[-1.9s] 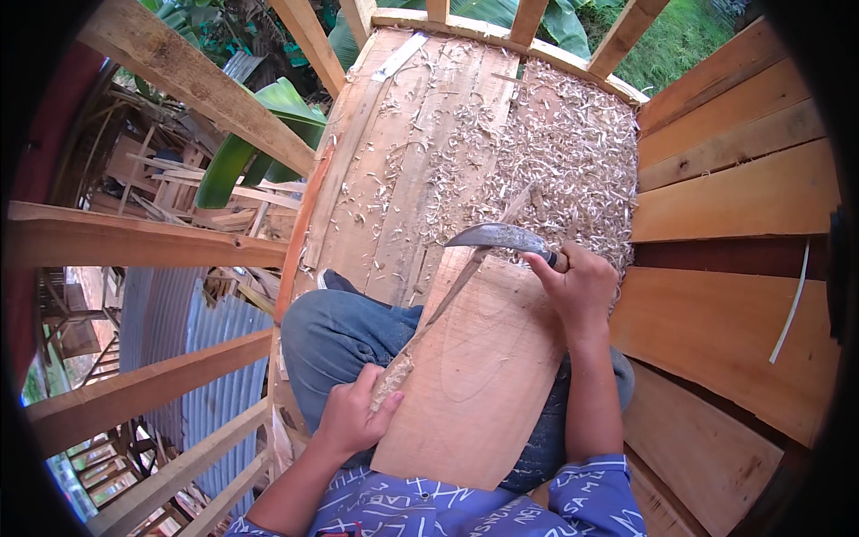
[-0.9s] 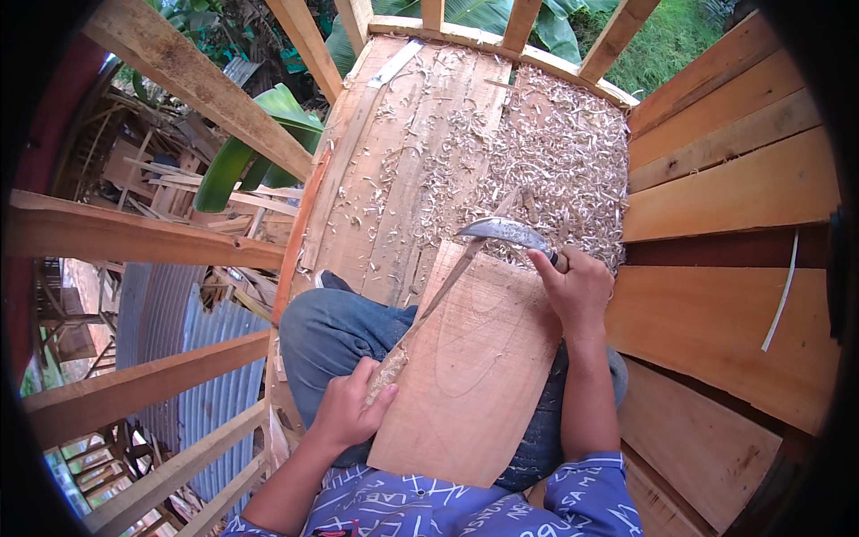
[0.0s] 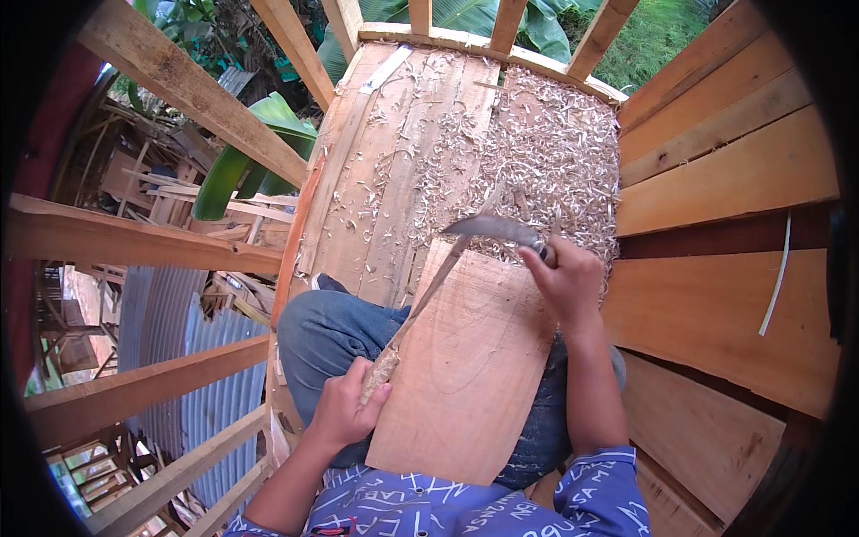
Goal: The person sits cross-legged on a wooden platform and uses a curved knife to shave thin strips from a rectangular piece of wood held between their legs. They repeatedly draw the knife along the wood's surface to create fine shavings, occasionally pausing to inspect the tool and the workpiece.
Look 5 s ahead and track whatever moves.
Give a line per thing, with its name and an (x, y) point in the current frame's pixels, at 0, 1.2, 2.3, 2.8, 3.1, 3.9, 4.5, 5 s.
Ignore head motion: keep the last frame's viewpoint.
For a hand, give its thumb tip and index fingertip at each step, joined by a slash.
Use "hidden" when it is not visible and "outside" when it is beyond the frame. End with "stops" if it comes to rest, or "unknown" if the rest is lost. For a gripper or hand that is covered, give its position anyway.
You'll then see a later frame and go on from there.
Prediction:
curved knife: (510, 231) (519, 227) (554, 200) (518, 227) (569, 199) (482, 259) (569, 288) (525, 332)
carved wooden sword-shaped stick: (436, 282) (439, 290) (447, 287) (445, 279) (451, 273) (427, 295) (435, 296) (460, 357)
left hand: (389, 387)/(375, 376) (387, 390)/(377, 380) (391, 393)/(379, 379) (389, 389)/(376, 378) (390, 388)/(379, 377) (385, 385)/(372, 377) (386, 406)/(377, 400) (377, 459)/(365, 446)
right hand: (518, 250)/(553, 270) (521, 244)/(565, 268) (542, 228)/(566, 257) (513, 248)/(550, 269) (562, 219)/(583, 248) (486, 276)/(522, 287) (563, 309)/(564, 338) (518, 363)/(558, 375)

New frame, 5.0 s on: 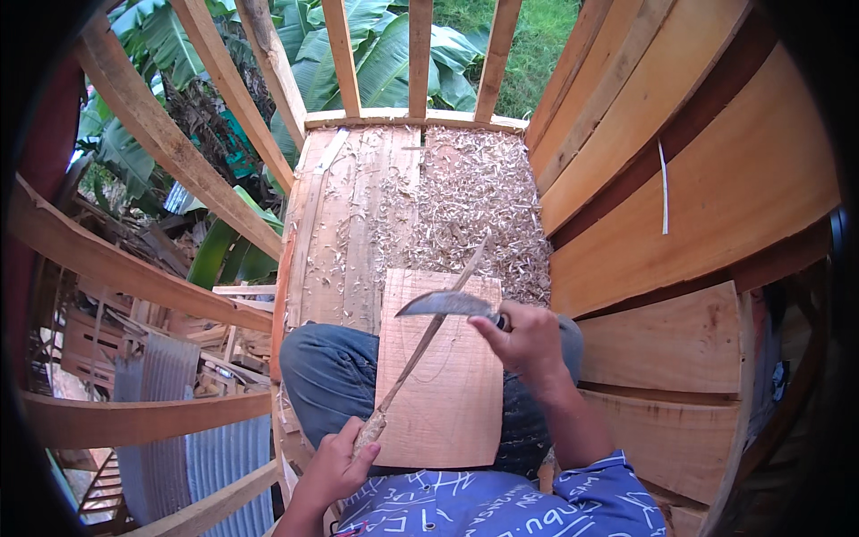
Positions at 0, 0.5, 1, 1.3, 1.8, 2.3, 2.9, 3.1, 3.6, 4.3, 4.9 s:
curved knife: (464, 305) (509, 292) (490, 327) (484, 328) (476, 333) (489, 325) (483, 306) (476, 308) (528, 256) (463, 325) (488, 288)
carved wooden sword-shaped stick: (424, 342) (441, 340) (449, 346) (445, 345) (448, 351) (458, 350) (451, 342) (450, 341) (448, 340) (433, 350) (441, 354)
left hand: (379, 444)/(368, 439) (388, 449)/(376, 441) (394, 449)/(379, 440) (389, 444)/(372, 434) (395, 446)/(379, 433) (397, 453)/(383, 442) (396, 437)/(389, 432) (396, 439)/(388, 437) (386, 437)/(382, 443) (389, 434)/(383, 438) (386, 442)/(386, 451)
right hand: (464, 326)/(506, 334) (504, 316)/(535, 331) (492, 342)/(529, 347) (479, 343)/(522, 352) (479, 341)/(522, 338) (491, 330)/(523, 332) (484, 319)/(512, 333) (478, 317)/(514, 324) (516, 286)/(528, 312) (468, 329)/(508, 341) (496, 297)/(519, 314)

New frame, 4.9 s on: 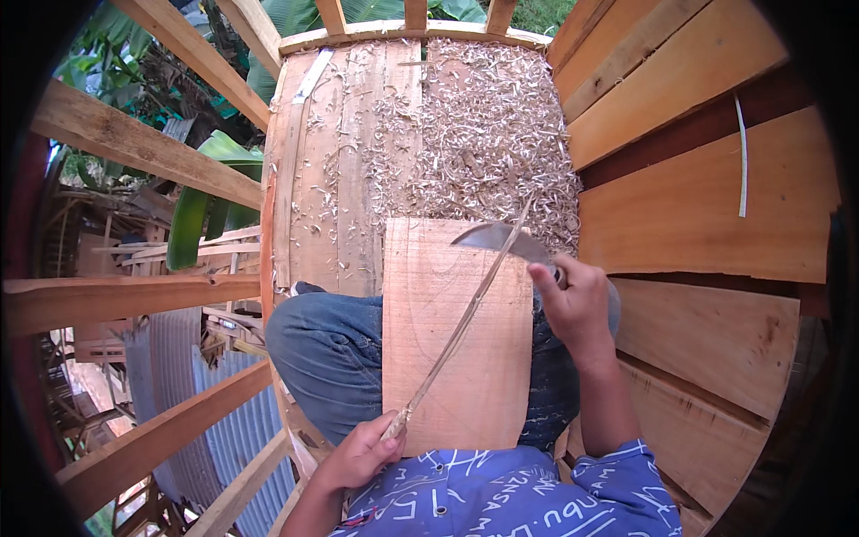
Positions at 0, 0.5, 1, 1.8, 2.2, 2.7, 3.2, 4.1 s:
curved knife: (521, 244) (580, 232) (531, 264) (584, 217) (523, 273) (535, 231) (471, 328) (585, 272)
carved wooden sword-shaped stick: (460, 326) (446, 321) (436, 328) (483, 365) (455, 358) (458, 337) (461, 326) (461, 313)
left hand: (400, 442)/(400, 443) (373, 422)/(411, 442) (374, 408)/(416, 433) (404, 440)/(426, 452) (413, 424)/(431, 416) (407, 434)/(415, 437) (409, 427)/(415, 432) (402, 429)/(408, 432)
right hand: (532, 261)/(556, 278) (579, 254)/(566, 295) (527, 288)/(534, 311) (579, 247)/(593, 280) (513, 300)/(550, 309) (531, 253)/(557, 275) (473, 335)/(519, 329) (574, 296)/(593, 317)

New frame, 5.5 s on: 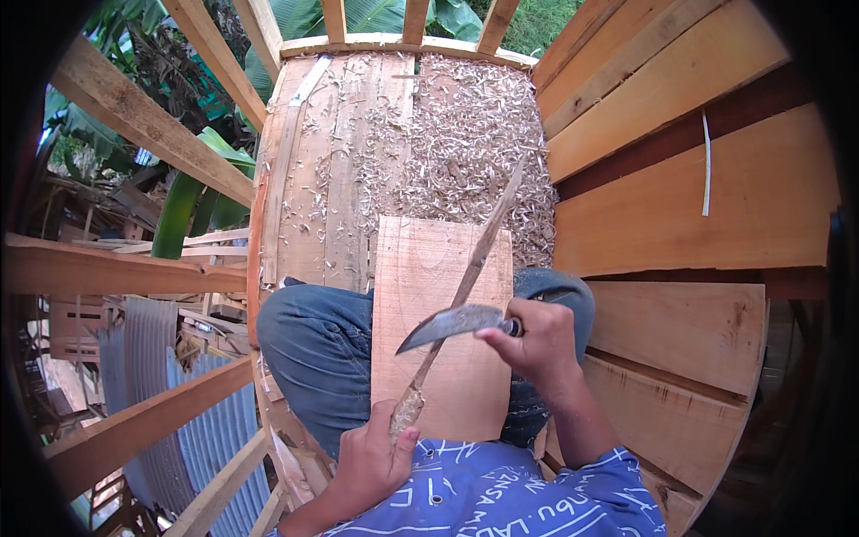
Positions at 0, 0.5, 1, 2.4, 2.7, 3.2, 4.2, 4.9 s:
curved knife: (472, 318) (523, 257) (601, 203) (513, 288) (507, 282) (496, 284) (442, 336) (436, 332)
carved wooden sword-shaped stick: (456, 303) (473, 328) (490, 341) (440, 303) (437, 315) (394, 300) (398, 372) (396, 381)
left hand: (416, 428)/(399, 409) (428, 442)/(404, 420) (425, 448)/(402, 428) (412, 427)/(397, 415) (398, 421)/(391, 408) (345, 388)/(344, 385) (365, 438)/(364, 438) (365, 442)/(364, 440)
right hand: (473, 329)/(517, 329) (520, 277)/(546, 295) (591, 241)/(598, 276) (509, 302)/(532, 323) (504, 303)/(522, 318) (495, 305)/(515, 319) (449, 346)/(483, 350) (440, 341)/(479, 341)

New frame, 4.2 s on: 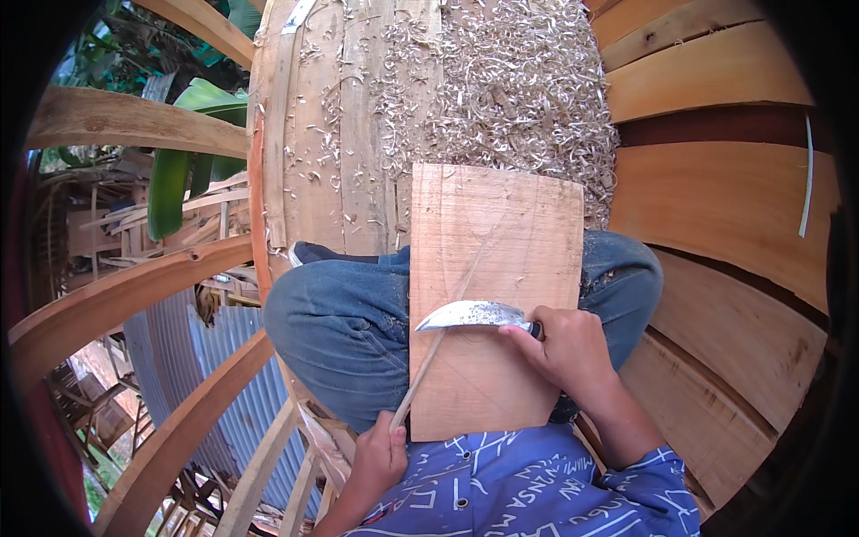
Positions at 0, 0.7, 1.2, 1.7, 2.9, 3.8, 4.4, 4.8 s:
curved knife: (491, 314) (484, 311) (539, 226) (520, 244) (474, 306) (479, 293) (468, 291) (489, 256)
right hand: (501, 332)/(536, 330) (491, 326)/(534, 321) (538, 254)/(579, 270) (527, 261)/(570, 277) (484, 324)/(531, 316) (490, 310)/(537, 309) (489, 306)/(540, 308) (504, 272)/(546, 274)

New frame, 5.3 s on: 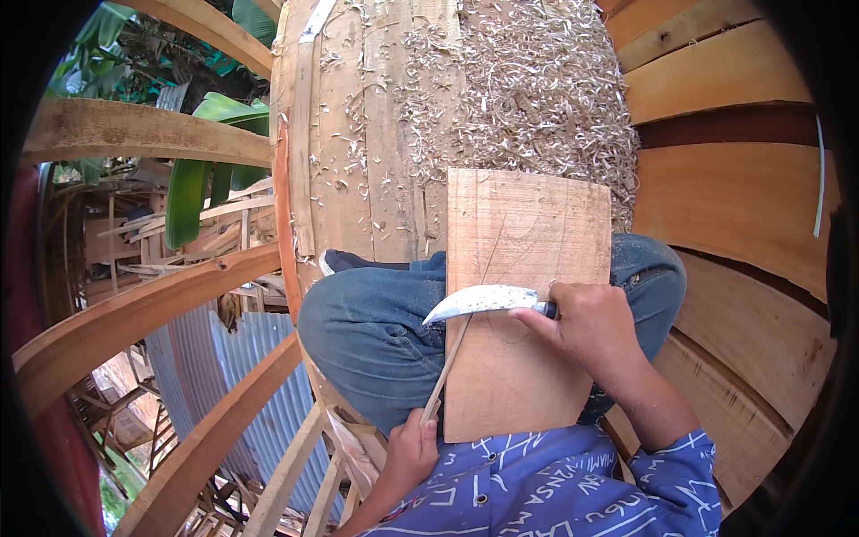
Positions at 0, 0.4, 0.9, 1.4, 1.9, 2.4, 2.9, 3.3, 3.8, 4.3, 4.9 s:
curved knife: (502, 298) (595, 175) (571, 180) (598, 175) (552, 206) (612, 208) (670, 217) (673, 220) (681, 218) (675, 214) (682, 220)
carved wooden sword-shaped stick: (455, 346) (454, 340) (455, 341) (456, 341) (470, 341) (489, 341) (520, 342) (527, 352) (537, 347) (524, 350) (517, 345)
left hand: (432, 419)/(434, 418) (431, 420)/(434, 416) (433, 417)/(432, 413) (432, 418)/(434, 413) (419, 418)/(437, 425) (441, 413)/(425, 418) (557, 347)/(555, 310) (588, 309)/(602, 294) (594, 312)/(607, 300) (593, 303)/(603, 295) (595, 302)/(605, 293)
right hand: (524, 303)/(571, 303) (598, 204)/(628, 233) (572, 209)/(608, 233) (601, 198)/(623, 233) (534, 248)/(523, 248) (562, 269)/(548, 262) (611, 255)/(601, 258) (623, 251)/(606, 254) (657, 227)/(643, 225) (658, 219)/(641, 225) (661, 226)/(647, 229)

